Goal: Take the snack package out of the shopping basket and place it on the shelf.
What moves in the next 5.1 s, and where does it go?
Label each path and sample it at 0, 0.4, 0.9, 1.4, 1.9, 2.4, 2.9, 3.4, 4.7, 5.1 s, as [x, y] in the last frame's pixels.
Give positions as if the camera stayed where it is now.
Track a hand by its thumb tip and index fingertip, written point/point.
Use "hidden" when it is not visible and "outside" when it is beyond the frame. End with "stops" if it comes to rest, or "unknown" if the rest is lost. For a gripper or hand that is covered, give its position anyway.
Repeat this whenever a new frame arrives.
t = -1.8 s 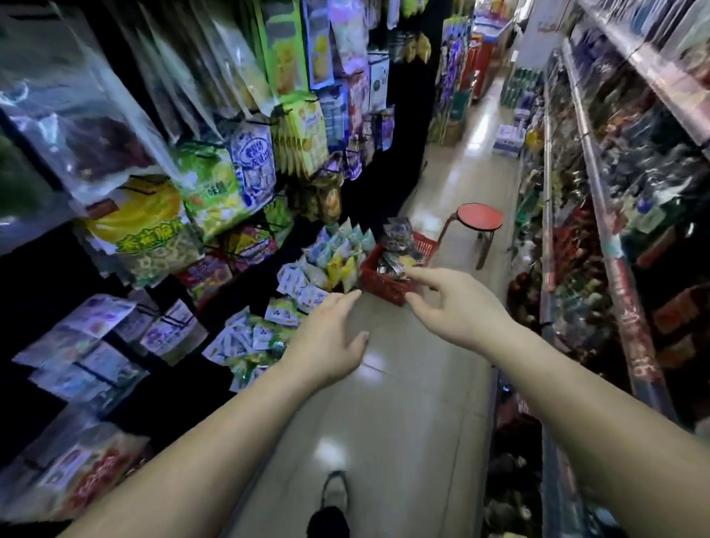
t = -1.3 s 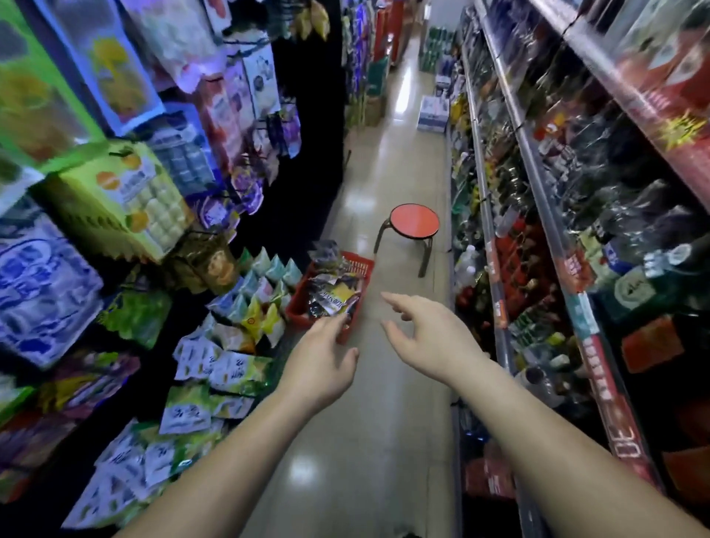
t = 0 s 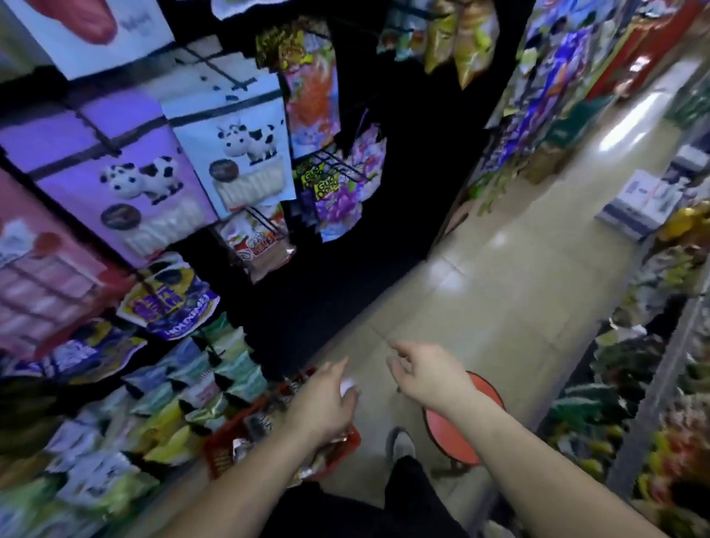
silver and yellow snack packet: hidden hidden hidden [302, 387] [318, 388] [335, 395] [309, 362] [306, 374] [350, 262] [351, 272]
silver and yellow snack packet: hidden hidden hidden [274, 427] [274, 427] [274, 427] [264, 425] [269, 410] [305, 287] [299, 280]
left hand: [359, 383]/[346, 352] [307, 389]/[284, 370] [290, 412]/[278, 408] [315, 389]/[292, 396] [313, 400]/[318, 397] [311, 401]/[313, 400] [279, 417]/[257, 435] [294, 405]/[275, 410] [338, 289]/[329, 281] [328, 342]/[316, 338]
right hand: [392, 361]/[394, 353] [331, 354]/[329, 356] [284, 365]/[281, 367] [306, 373]/[296, 373] [316, 376]/[294, 374] [309, 381]/[309, 379] [296, 347]/[290, 352] [290, 356]/[285, 361] [343, 260]/[337, 254] [320, 321]/[316, 318]

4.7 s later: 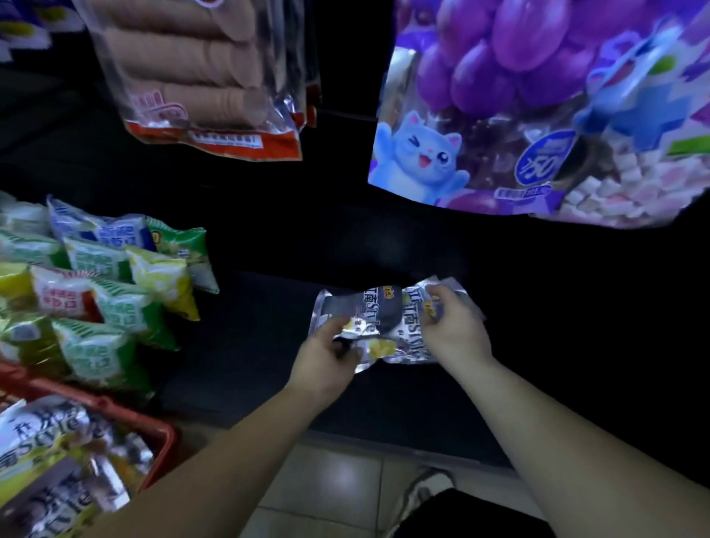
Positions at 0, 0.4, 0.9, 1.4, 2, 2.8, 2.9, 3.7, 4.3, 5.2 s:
silver and yellow snack packet: [427, 324] [396, 339] hidden hidden hidden hidden hidden hidden hidden hidden
bunch of silver and yellow snack packets: hidden hidden outside outside outside outside outside outside [427, 383] [525, 368]
bunch of silver and yellow snack packets: outside outside outside outside outside outside outside outside [329, 357] [364, 351]
left hand: [358, 353]/[357, 321] [203, 429]/[201, 390] outside outside outside outside outside outside [324, 391]/[337, 352] [340, 396]/[338, 369]
right hand: [422, 313]/[423, 291] [229, 367]/[235, 354] [5, 504]/[4, 465] outside outside outside outside [59, 363]/[39, 354] [460, 341]/[447, 330] [373, 365]/[381, 344]

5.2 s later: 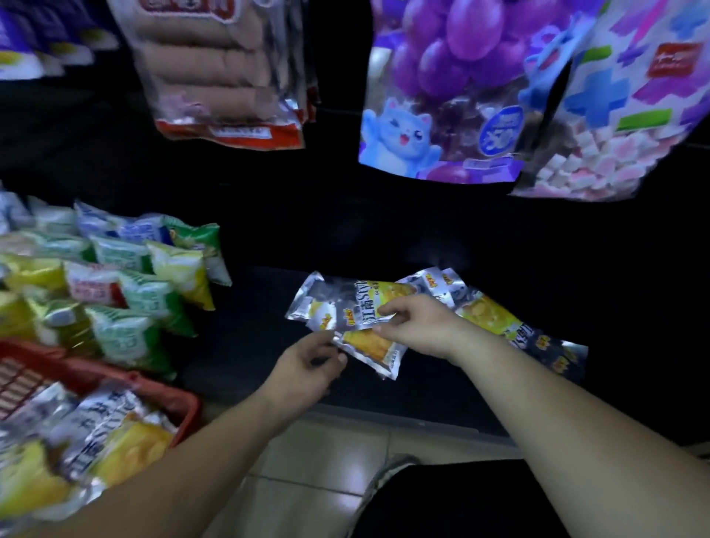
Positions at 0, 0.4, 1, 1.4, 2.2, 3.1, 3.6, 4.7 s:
bunch of silver and yellow snack packets: hidden [53, 461] [74, 464] [110, 461] [104, 461] [4, 439] [220, 385] [455, 300]
silver and yellow snack packet: hidden hidden hidden hidden [109, 519] [59, 463] [183, 377] [373, 314]
left hand: [343, 357]/[340, 335] [139, 464]/[134, 439] outside outside/[3, 503] [22, 485]/[7, 488] outside [82, 367]/[84, 357] [360, 303]/[381, 278]
right hand: [371, 327]/[378, 313] [166, 374]/[188, 366] [24, 436]/[22, 411] [34, 462]/[44, 428] [35, 463]/[23, 462] outside [216, 319]/[210, 312] [409, 299]/[416, 284]

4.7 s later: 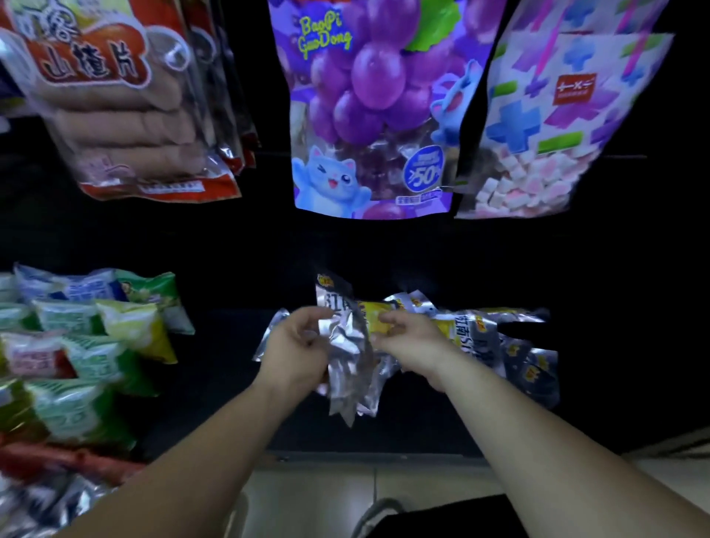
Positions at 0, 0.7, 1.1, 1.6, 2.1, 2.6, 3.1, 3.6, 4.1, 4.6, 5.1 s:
bunch of silver and yellow snack packets: [416, 327] [303, 370] hidden hidden hidden hidden hidden hidden hidden hidden hidden
silver and yellow snack packet: [344, 346] [232, 354] [217, 358] stops
left hand: [319, 345]/[336, 317] [266, 399]/[260, 375] [119, 483]/[113, 465] outside/[9, 537] outside outside outside outside outside outside outside
right hand: [369, 332]/[377, 315] [282, 355]/[288, 340] [130, 429]/[144, 413] outside/[14, 524] outside outside outside outside/[50, 510] outside/[53, 532] outside/[76, 509] outside/[50, 523]

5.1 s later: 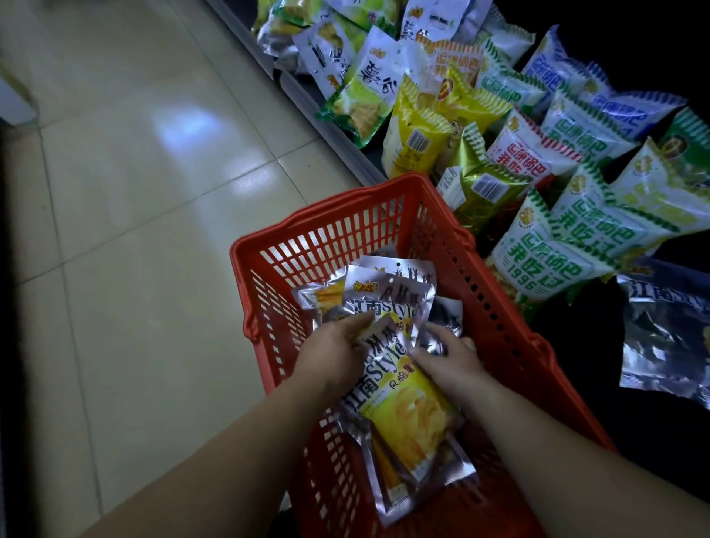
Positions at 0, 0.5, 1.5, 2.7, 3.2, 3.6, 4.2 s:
bunch of silver and yellow snack packets: [394, 383] [395, 385] outside outside outside outside outside

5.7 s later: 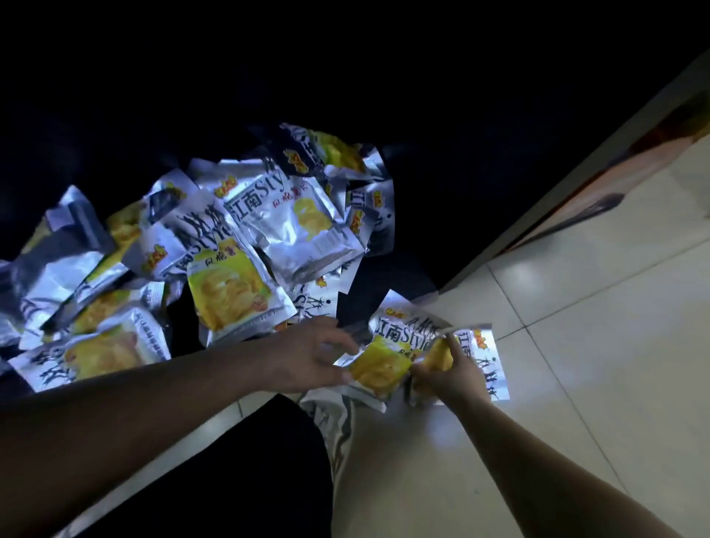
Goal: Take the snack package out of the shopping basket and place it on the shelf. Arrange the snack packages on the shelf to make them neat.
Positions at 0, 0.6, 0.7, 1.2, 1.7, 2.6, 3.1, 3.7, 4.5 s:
bunch of silver and yellow snack packets: [222, 277] [222, 277] [222, 277] [189, 265] [124, 258] hidden hidden hidden hidden
silver and yellow snack packet: [388, 349] [394, 336] [393, 326] [352, 260] [306, 242] hidden hidden hidden hidden
silver and yellow snack packet: [466, 364] [445, 347] [450, 341] [368, 238] [225, 275] hidden hidden hidden hidden
left hand: [354, 378]/[361, 354] [374, 381]/[388, 350] [365, 372]/[382, 349] [196, 325]/[194, 273] [119, 320]/[109, 264] outside outside outside outside
right hand: [406, 362]/[445, 335] [421, 351]/[452, 325] [424, 342]/[458, 313] [337, 274]/[371, 237] [263, 258]/[294, 222] outside outside outside outside

